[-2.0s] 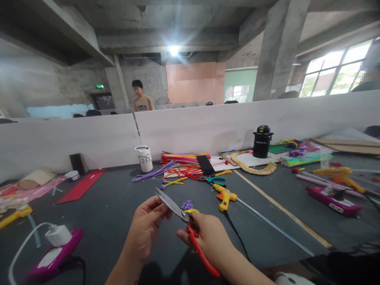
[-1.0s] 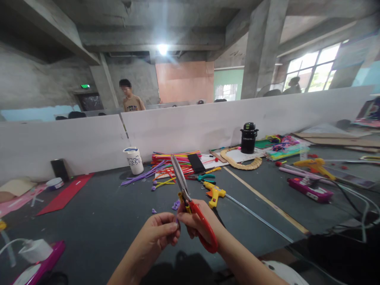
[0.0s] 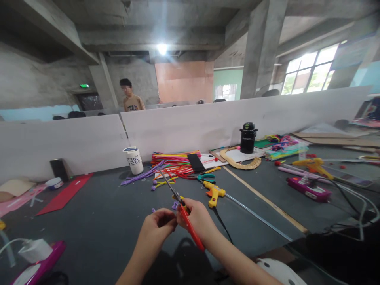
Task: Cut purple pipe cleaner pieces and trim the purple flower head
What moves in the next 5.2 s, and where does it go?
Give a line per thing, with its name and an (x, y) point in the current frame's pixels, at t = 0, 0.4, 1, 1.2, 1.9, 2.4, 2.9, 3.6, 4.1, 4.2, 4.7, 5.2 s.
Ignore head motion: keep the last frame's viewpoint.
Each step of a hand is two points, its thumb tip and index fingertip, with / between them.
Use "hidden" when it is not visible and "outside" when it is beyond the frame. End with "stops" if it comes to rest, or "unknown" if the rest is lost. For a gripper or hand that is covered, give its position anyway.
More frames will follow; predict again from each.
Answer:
red and yellow handled scissors: (182, 207) (183, 206) (184, 201) (186, 200) (177, 216) (178, 217) (178, 219) (179, 217) (179, 217) (178, 217) (184, 210) (181, 206)
left hand: (180, 221)/(178, 221) (179, 218)/(178, 223) (156, 203)/(155, 204) (156, 203)/(154, 203) (154, 206)/(152, 203) (154, 208)/(153, 207) (154, 207)/(154, 208) (153, 208)/(153, 207) (155, 209)/(154, 208) (155, 208)/(154, 208) (154, 209)/(153, 209) (173, 223)/(175, 228)
right hand: (180, 217)/(180, 217) (180, 215)/(180, 217) (188, 208)/(191, 205) (184, 208)/(190, 204) (167, 231)/(185, 224) (168, 232)/(184, 226) (168, 232)/(183, 227) (170, 232)/(185, 225) (169, 235)/(184, 228) (169, 233)/(184, 228) (175, 217)/(188, 224) (179, 220)/(179, 219)

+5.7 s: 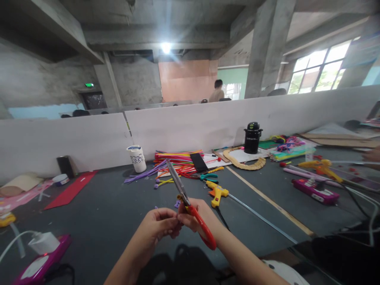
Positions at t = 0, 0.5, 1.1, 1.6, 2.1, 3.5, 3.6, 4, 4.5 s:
red and yellow handled scissors: (186, 203) (193, 198) (177, 215) (178, 215) (178, 217) (192, 197) (191, 196) (188, 199) (187, 203)
left hand: (180, 219)/(180, 223) (176, 217)/(174, 219) (158, 208)/(157, 203) (157, 210)/(155, 204) (158, 210)/(157, 206) (176, 212)/(174, 216) (178, 215)/(176, 219) (177, 216)/(179, 220) (183, 221)/(183, 223)
right hand: (181, 219)/(183, 220) (183, 209)/(186, 211) (167, 235)/(178, 222) (168, 237)/(182, 223) (169, 235)/(182, 228) (183, 208)/(181, 209) (181, 207)/(181, 208) (183, 212)/(181, 213) (181, 215)/(180, 216)

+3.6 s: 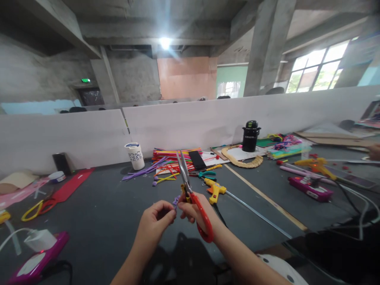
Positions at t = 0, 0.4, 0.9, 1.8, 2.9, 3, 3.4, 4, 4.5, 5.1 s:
red and yellow handled scissors: (189, 192) (187, 195) (185, 199) (178, 209) (178, 209) (178, 209) (178, 210) (181, 209) (190, 196) (188, 195)
small purple pipe cleaner piece: (175, 207) hidden hidden hidden hidden hidden hidden hidden (176, 209) (179, 215)
left hand: (177, 211)/(175, 216) (175, 213)/(178, 216) (181, 218)/(182, 219) (158, 200)/(157, 201) (158, 201)/(157, 200) (158, 201)/(157, 199) (158, 200)/(157, 201) (157, 199)/(156, 201) (176, 213)/(176, 217) (180, 215)/(182, 216)
right hand: (180, 204)/(179, 205) (182, 208)/(180, 210) (179, 212)/(179, 213) (169, 225)/(182, 214) (169, 227)/(183, 216) (169, 226)/(183, 216) (168, 226)/(184, 217) (170, 224)/(181, 217) (181, 206)/(181, 208) (182, 209)/(180, 211)

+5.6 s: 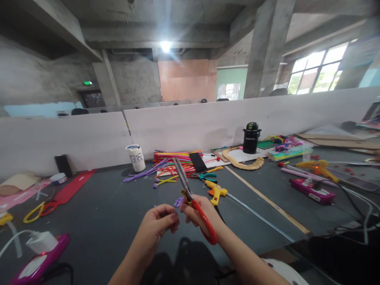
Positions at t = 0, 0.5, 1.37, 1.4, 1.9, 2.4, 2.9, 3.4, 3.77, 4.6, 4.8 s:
red and yellow handled scissors: (190, 199) (182, 210) (180, 215) (180, 215) (180, 214) (192, 194) (191, 194) (191, 194) (187, 195) stops
small purple pipe cleaner piece: (175, 215) hidden hidden hidden hidden (167, 208) (156, 207) (157, 208) (155, 208) hidden hidden
left hand: (180, 214)/(177, 218) (163, 205)/(162, 204) (163, 206)/(162, 206) (163, 206)/(162, 206) (160, 205)/(159, 206) (167, 208)/(166, 212) (155, 205)/(154, 200) (157, 206)/(159, 202) (155, 205)/(153, 199) (171, 200)/(170, 205) (176, 208)/(175, 213)
right hand: (181, 208)/(184, 212) (174, 226)/(185, 217) (172, 230)/(184, 225) (172, 230)/(184, 224) (171, 226)/(187, 227) (184, 203)/(185, 210) (181, 204)/(188, 209) (182, 202)/(188, 207) (179, 201)/(183, 207) (177, 202)/(181, 205) (177, 205)/(177, 206)

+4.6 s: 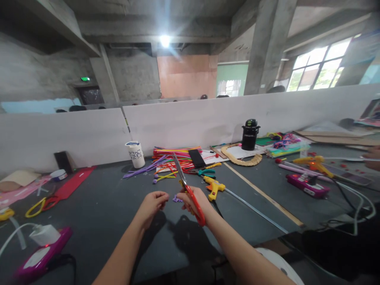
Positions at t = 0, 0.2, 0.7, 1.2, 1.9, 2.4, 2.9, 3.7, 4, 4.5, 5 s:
red and yellow handled scissors: (186, 188) (184, 189) (179, 190) (186, 185) (183, 187) (187, 184) (193, 180) (157, 203) (185, 174) (197, 221) (209, 250)
left hand: (170, 195)/(169, 199) (174, 202)/(174, 206) (173, 203)/(173, 209) (176, 216)/(172, 214) (149, 195)/(148, 193) (150, 194)/(151, 198) (197, 234)/(194, 214) (166, 195)/(182, 194) (171, 205)/(170, 196) (163, 196)/(163, 195) (160, 194)/(161, 194)
right hand: (176, 195)/(179, 198) (176, 199)/(176, 199) (177, 203)/(176, 203) (178, 193)/(178, 196) (177, 196)/(180, 198) (181, 193)/(184, 195) (185, 189)/(191, 193) (166, 206)/(166, 203) (188, 180)/(192, 178) (207, 223)/(202, 208) (215, 246)/(206, 233)

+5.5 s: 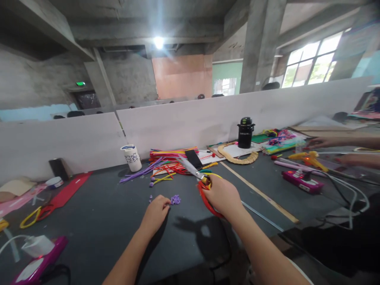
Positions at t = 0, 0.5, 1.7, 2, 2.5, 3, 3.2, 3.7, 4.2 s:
red and yellow handled scissors: (202, 178) (188, 184) (175, 185) (175, 185) (173, 192) (170, 198) (173, 194) (184, 184) (173, 197)
small purple pipe cleaner piece: hidden hidden (163, 200) (161, 199) (166, 206) hidden hidden hidden (169, 207)
left hand: (168, 207)/(173, 205) (167, 201)/(167, 204) (162, 202)/(162, 198) (161, 203)/(159, 198) (168, 208)/(163, 207) (170, 214)/(169, 215) (173, 215)/(173, 215) (167, 206)/(167, 195) (169, 212)/(170, 211)
right hand: (202, 185)/(208, 187) (183, 188)/(191, 191) (182, 195)/(181, 190) (168, 194)/(172, 200) (167, 204)/(169, 206) (168, 211)/(171, 212) (172, 207)/(175, 208) (177, 196)/(181, 198) (171, 208)/(173, 210)

